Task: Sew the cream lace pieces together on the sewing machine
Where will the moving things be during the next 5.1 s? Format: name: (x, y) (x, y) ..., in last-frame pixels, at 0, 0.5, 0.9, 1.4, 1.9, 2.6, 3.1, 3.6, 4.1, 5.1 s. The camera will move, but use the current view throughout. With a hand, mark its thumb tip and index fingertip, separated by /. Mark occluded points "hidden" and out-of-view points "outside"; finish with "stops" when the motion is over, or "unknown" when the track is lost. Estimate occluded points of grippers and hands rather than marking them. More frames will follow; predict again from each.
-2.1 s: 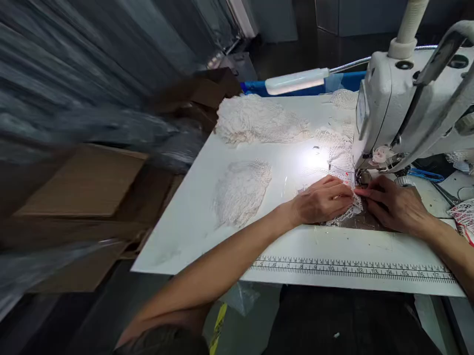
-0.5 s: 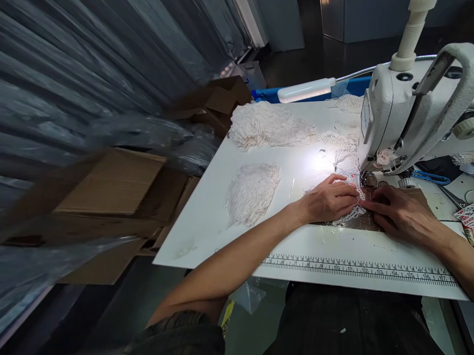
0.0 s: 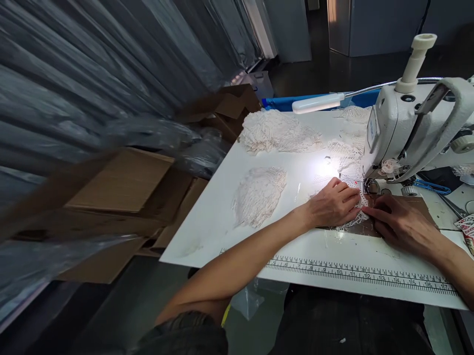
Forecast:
cream lace piece: (350, 199) (351, 193) (351, 187) (350, 188) (351, 186) (349, 181) (350, 179) (350, 173) (351, 175) (352, 178)
left hand: (361, 208)/(360, 199) (361, 203)/(359, 197) (360, 201)/(363, 196) (358, 201)/(364, 195) (360, 200)/(364, 196) (359, 200)/(363, 197) (360, 199)/(363, 196) (363, 191)/(363, 188) (358, 190)/(357, 192) (361, 194)/(356, 200)
right hand: (376, 215)/(363, 209) (376, 216)/(362, 210) (374, 215)/(361, 208) (374, 213)/(361, 206) (373, 213)/(361, 208) (373, 214)/(360, 206) (375, 212)/(361, 205) (374, 208)/(361, 196) (389, 197)/(381, 194) (377, 206)/(364, 195)

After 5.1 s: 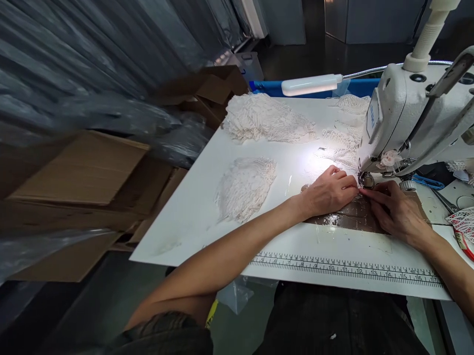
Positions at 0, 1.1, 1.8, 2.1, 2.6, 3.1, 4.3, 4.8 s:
cream lace piece: (347, 172) (348, 171) (346, 163) (344, 163) (345, 162) (345, 181) (348, 176) (348, 172)
blue thread snips: (427, 182) (433, 188) (374, 182) (370, 182) (368, 182) (373, 231) (413, 186) (413, 186)
left hand: (356, 189)/(350, 195) (354, 196)/(362, 196) (355, 185)/(356, 168) (355, 183)/(356, 166) (354, 184)/(356, 167) (351, 184)/(350, 178) (358, 190)/(355, 193) (356, 191)/(349, 196)
right hand: (372, 202)/(358, 190) (429, 187)/(425, 195) (366, 185)/(374, 187) (364, 186)/(370, 186) (360, 184)/(366, 188) (369, 229)/(372, 226) (380, 191)/(375, 189) (373, 197)/(361, 193)

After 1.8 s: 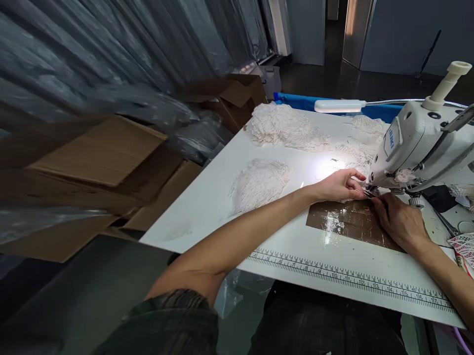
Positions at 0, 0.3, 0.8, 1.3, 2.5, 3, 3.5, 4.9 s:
cream lace piece: (357, 176) (355, 176) (355, 175) (355, 192) (357, 188) (357, 185) (358, 183) (354, 168)
blue thread snips: (380, 197) (376, 196) (375, 195) (380, 242) (418, 205) stops
left hand: (364, 197)/(365, 182) (365, 195)/(365, 180) (362, 196)/(365, 181) (361, 195)/(359, 190) (366, 202)/(362, 205) (364, 202)/(356, 207) (362, 209)/(357, 207) (360, 192)/(362, 194)
right hand: (373, 199)/(379, 201) (371, 199)/(375, 201) (368, 197)/(372, 202) (376, 238)/(377, 238) (386, 206)/(380, 204) (380, 210)/(368, 205) (375, 215)/(366, 205) (427, 222)/(419, 215)

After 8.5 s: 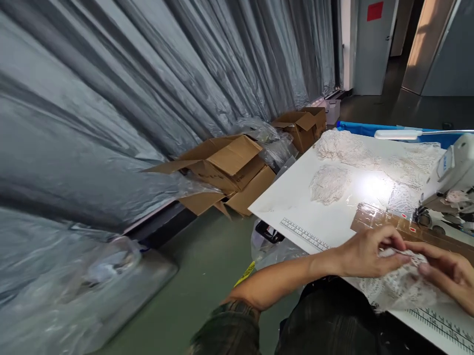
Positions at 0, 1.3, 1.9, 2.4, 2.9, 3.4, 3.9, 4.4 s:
cream lace piece: (400, 279) (386, 243) (390, 240) (393, 240) (391, 230) (396, 224) stops
left hand: (413, 264)/(403, 254) (401, 237)/(407, 237) (409, 227)/(404, 229) (404, 221)/(398, 226) (410, 225)/(403, 214) (401, 224)/(397, 228) (404, 233)/(403, 234) (403, 233)/(401, 235)
right hand: (407, 269)/(390, 252) (433, 229)/(425, 234) (409, 239)/(403, 234) (403, 238)/(402, 247) (421, 235)/(426, 252) (425, 233)/(411, 222) (422, 253)/(406, 242) (418, 254)/(402, 241)

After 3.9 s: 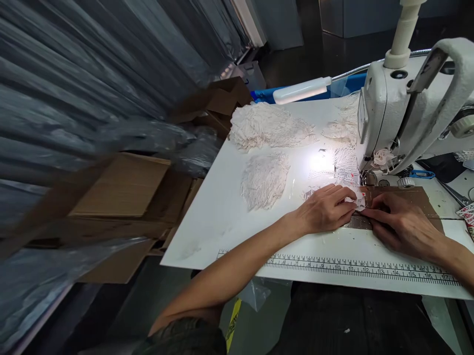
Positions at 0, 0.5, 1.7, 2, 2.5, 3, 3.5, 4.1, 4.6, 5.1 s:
left hand: (355, 207)/(354, 207) (354, 206)/(353, 208) (356, 213)/(357, 212) (355, 204)/(351, 196) (351, 213)/(351, 207) (354, 215)/(351, 214) (354, 213)/(354, 210) (355, 209)/(356, 190) stops
right hand: (375, 219)/(360, 212) (372, 221)/(356, 213) (375, 213)/(358, 204) (374, 216)/(358, 207) (379, 208)/(361, 196) (368, 201)/(357, 192) (381, 199)/(363, 193) (373, 213)/(355, 209) stops

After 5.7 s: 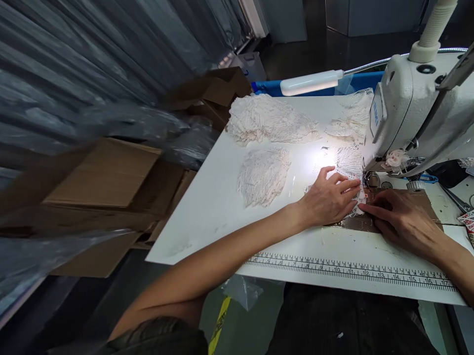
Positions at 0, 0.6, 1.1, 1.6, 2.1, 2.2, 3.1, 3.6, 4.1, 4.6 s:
cream lace piece: (351, 194) (353, 192) (352, 190) (353, 189) (352, 188) (352, 188) (351, 188) (351, 187) (352, 185) (350, 179)
left hand: (356, 199)/(361, 190) (357, 197)/(362, 189) (358, 197)/(362, 188) (357, 198)/(363, 189) (358, 198)/(364, 187) (359, 198)/(364, 187) (360, 198)/(362, 187) (359, 198)/(363, 188) (362, 197)/(362, 191) (360, 189)/(361, 181)
right hand: (376, 213)/(358, 207) (380, 205)/(366, 197) (378, 207)/(362, 200) (377, 206)/(364, 203) (379, 205)/(362, 201) (379, 205)/(362, 201) (376, 208)/(360, 200) (375, 208)/(360, 201) (375, 208)/(360, 200) (375, 203)/(362, 191)

